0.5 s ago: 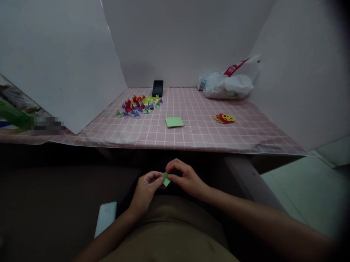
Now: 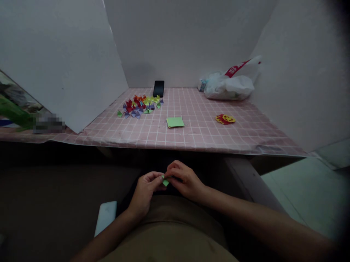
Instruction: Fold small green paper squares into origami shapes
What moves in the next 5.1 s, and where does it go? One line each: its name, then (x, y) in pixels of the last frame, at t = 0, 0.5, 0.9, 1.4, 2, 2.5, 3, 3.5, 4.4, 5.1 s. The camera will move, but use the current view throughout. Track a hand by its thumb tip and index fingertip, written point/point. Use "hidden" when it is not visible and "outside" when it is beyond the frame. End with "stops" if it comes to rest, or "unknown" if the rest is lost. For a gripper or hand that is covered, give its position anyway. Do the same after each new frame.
right hand: (169, 178)/(165, 180) (168, 177)/(167, 178) (171, 178)/(164, 180) (170, 174)/(166, 175) (168, 175)/(168, 175) (166, 177)/(168, 177) (167, 175)/(168, 178) (168, 175)/(169, 178) (168, 175)/(170, 178) (170, 172)/(168, 173)

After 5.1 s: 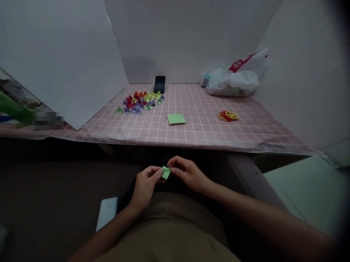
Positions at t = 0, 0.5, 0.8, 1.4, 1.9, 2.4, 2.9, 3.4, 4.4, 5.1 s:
right hand: (171, 170)/(169, 170) (168, 176)/(167, 176) (168, 175)/(167, 177) (171, 172)/(172, 175) (170, 171)/(172, 175) (171, 172)/(170, 175) (171, 172)/(172, 175) (171, 171)/(173, 175) (169, 176)/(167, 179) (170, 174)/(171, 179)

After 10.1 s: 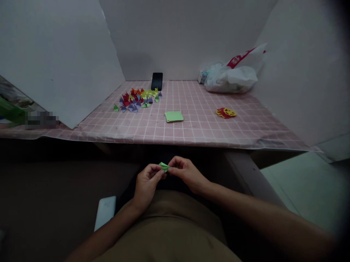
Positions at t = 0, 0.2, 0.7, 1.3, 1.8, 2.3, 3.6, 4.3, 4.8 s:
left hand: (165, 171)/(162, 170) (164, 170)/(162, 171) (164, 170)/(162, 171) (165, 172)/(163, 173) (165, 171)/(160, 173) (165, 171)/(157, 163) (166, 172)/(163, 169) stops
right hand: (168, 170)/(170, 169) (167, 170)/(169, 166) (167, 170)/(168, 169) (168, 170)/(169, 173) (168, 170)/(169, 172) (168, 171)/(171, 167) (169, 170)/(169, 162) stops

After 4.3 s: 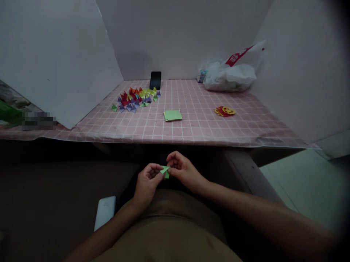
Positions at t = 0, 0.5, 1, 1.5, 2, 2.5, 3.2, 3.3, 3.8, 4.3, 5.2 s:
right hand: (167, 171)/(169, 162) (167, 173)/(168, 163) (167, 173)/(168, 166) (168, 172)/(167, 171) (167, 172)/(167, 170) (168, 173)/(166, 173) (168, 171)/(166, 171) (167, 171)/(166, 171) (167, 171)/(167, 170) (163, 172)/(167, 172) (165, 168)/(165, 171)

